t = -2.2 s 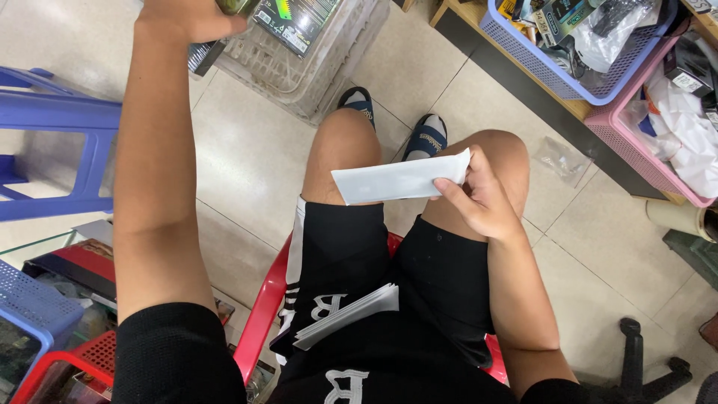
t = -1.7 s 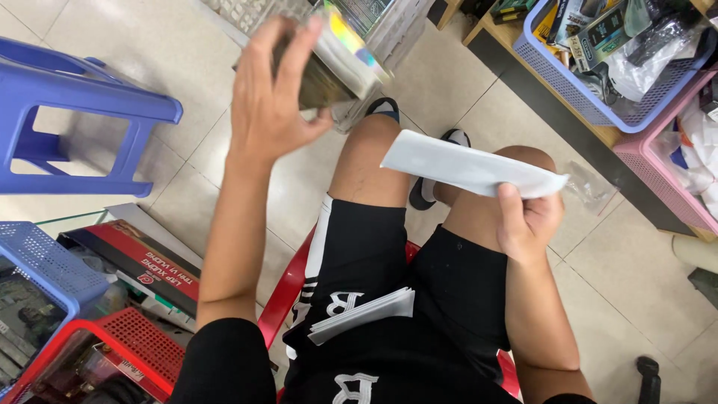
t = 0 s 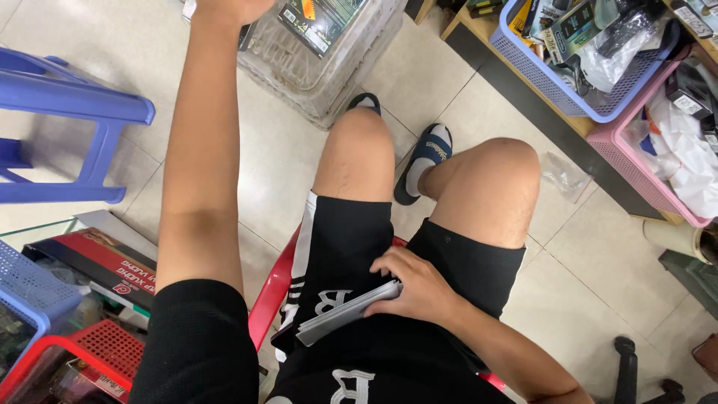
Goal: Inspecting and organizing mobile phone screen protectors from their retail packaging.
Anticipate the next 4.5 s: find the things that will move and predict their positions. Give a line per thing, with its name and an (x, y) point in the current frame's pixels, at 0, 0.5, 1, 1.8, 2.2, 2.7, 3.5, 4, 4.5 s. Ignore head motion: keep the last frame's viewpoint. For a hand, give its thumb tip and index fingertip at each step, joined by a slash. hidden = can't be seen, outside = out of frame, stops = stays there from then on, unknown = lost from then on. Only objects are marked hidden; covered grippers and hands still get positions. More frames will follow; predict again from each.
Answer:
white protector sleeve: hidden hidden hidden (339, 324) (364, 303) (434, 242) (436, 239) (441, 233) (443, 197)
black screen protector: hidden hidden hidden hidden hidden hidden hidden (489, 218) (469, 217)
right hand: (369, 314)/(375, 269) (379, 304)/(380, 293) (371, 304)/(377, 290) (376, 319)/(373, 308) (395, 291)/(400, 275) (483, 246)/(499, 227) (476, 240)/(468, 235) (515, 217)/(514, 213) (518, 188)/(518, 184)

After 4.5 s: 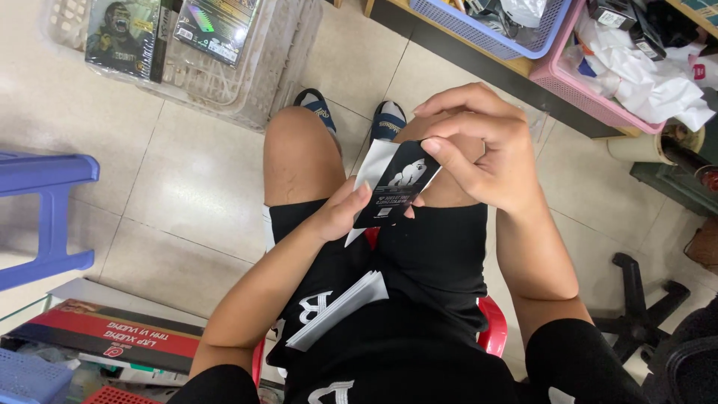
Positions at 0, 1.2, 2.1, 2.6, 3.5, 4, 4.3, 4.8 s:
gorilla-print screen protector box: (123, 34) (123, 34) (123, 34) (123, 34) (123, 34) (123, 34) (115, 46) (109, 55)
white protector sleeve: (372, 171) (353, 153) (387, 184) (388, 187) (371, 192) (409, 158) (370, 178) (372, 173)
black screen protector: (398, 183) (377, 162) (482, 136) (457, 151) hidden hidden hidden hidden
left hand: (362, 184)/(412, 184) (343, 160)/(387, 170) (374, 181)/(373, 164) (379, 186)/(374, 156) (371, 176)/(367, 149) (238, 55)/(210, 31) unknown
right hand: (429, 141)/(428, 136) (392, 197)/(366, 146) (517, 126)/(541, 110) (495, 137)/(530, 125) (377, 189)/(381, 171) (427, 160)/(432, 146) (403, 169)/(403, 150) (405, 164)/(402, 147)

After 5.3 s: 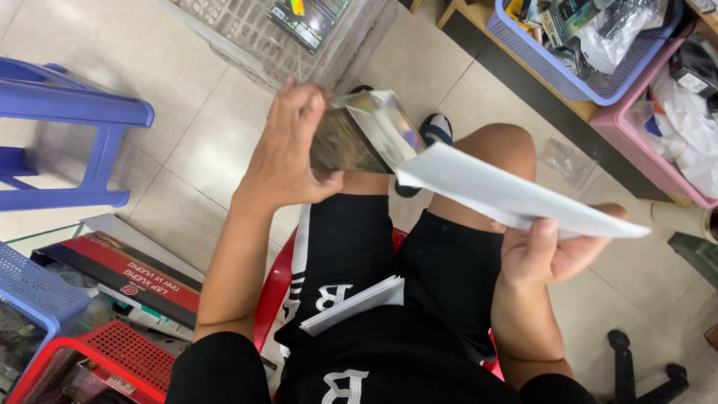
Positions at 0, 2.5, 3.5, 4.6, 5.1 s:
gorilla-print screen protector box: (359, 135) hidden (238, 1) stops
white protector sleeve: hidden (364, 279) (418, 207) (427, 209) (403, 180)
black screen protector: hidden hidden hidden (504, 205) (425, 208)
right hand: (544, 218)/(597, 195) (384, 272)/(378, 254) (441, 198)/(455, 191) (553, 204)/(560, 198) (459, 175)/(463, 167)

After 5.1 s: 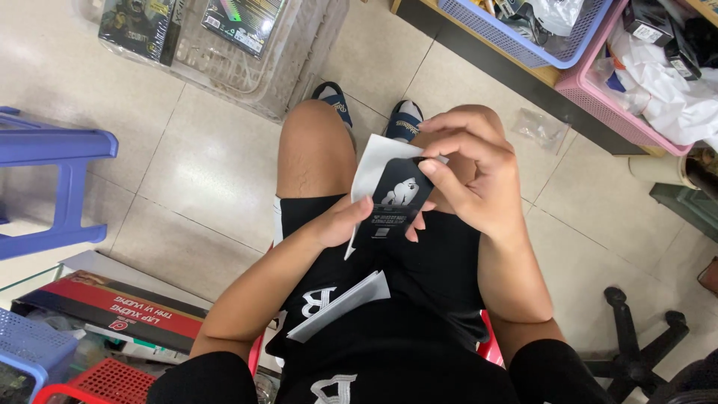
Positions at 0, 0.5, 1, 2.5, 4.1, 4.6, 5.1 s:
white protector sleeve: (372, 174) (340, 123) (352, 139) (392, 183) (390, 187) (360, 153) (361, 153)
black screen protector: (398, 200) (365, 157) (379, 174) (484, 168) hidden hidden hidden
left hand: (365, 198)/(422, 200) (329, 147)/(381, 155) (350, 152)/(401, 173) (390, 189)/(385, 161) (375, 176)/(375, 162) unknown
right hand: (425, 162)/(428, 153) (356, 259)/(331, 226) (417, 142)/(386, 100) (510, 168)/(539, 157) (411, 185)/(432, 163) (390, 144)/(394, 128) (392, 141)/(397, 128)

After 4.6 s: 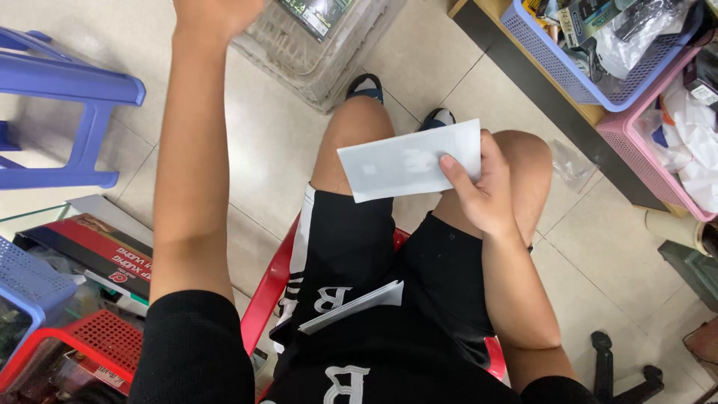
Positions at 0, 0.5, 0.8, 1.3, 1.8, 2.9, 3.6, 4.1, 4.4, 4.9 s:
gorilla-print screen protector box: hidden hidden (336, 98) (350, 137) (359, 140) (312, 47) hidden hidden hidden outside
white protector sleeve: (409, 162) (409, 161) (471, 175) (472, 205) (472, 174) hidden hidden hidden hidden hidden
white protector sleeve: hidden hidden hidden hidden hidden hidden hidden (355, 286) (391, 271) (430, 193)
stack of white sleeves: (352, 306) (352, 306) (352, 306) (352, 306) (352, 306) (352, 306) (345, 314) (342, 294) stops
right hand: (443, 159)/(450, 144) (445, 157)/(452, 144) (501, 196)/(529, 186) (502, 219)/(539, 220) (503, 186)/(537, 161) (383, 298)/(378, 229) (380, 304)/(373, 290) (381, 284)/(374, 266) (418, 258)/(423, 231) (442, 184)/(460, 178)

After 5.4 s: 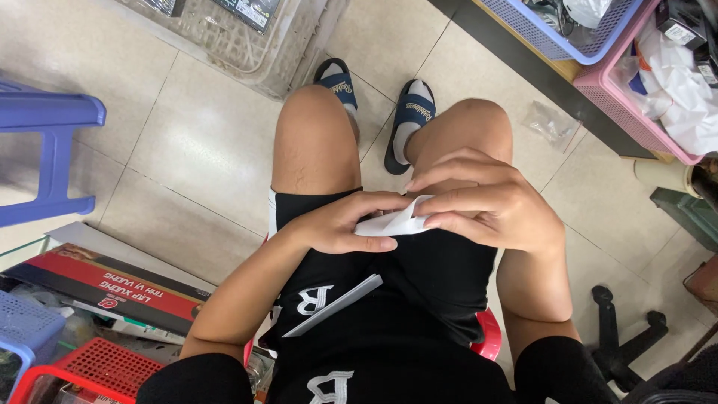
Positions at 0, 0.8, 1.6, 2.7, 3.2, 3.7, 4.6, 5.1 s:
white protector sleeve: (395, 220) (394, 197) (323, 156) (373, 185) (385, 209) (400, 209) (376, 186) (368, 185)
black screen protector: hidden (558, 219) (365, 172) (410, 195) (530, 212) (468, 226) hidden hidden
left hand: (393, 249)/(417, 213) (390, 236)/(418, 196) (319, 169)/(387, 162) (370, 206)/(401, 191) (381, 208)/(382, 188) (387, 211)/(389, 186) (366, 187)/(368, 148) unknown
right hand: (427, 230)/(424, 209) (640, 209)/(616, 188) (352, 272)/(330, 247) (418, 188)/(420, 154) (590, 222)/(626, 193) (489, 226)/(525, 216) (392, 204)/(395, 166) (398, 174)/(402, 164)

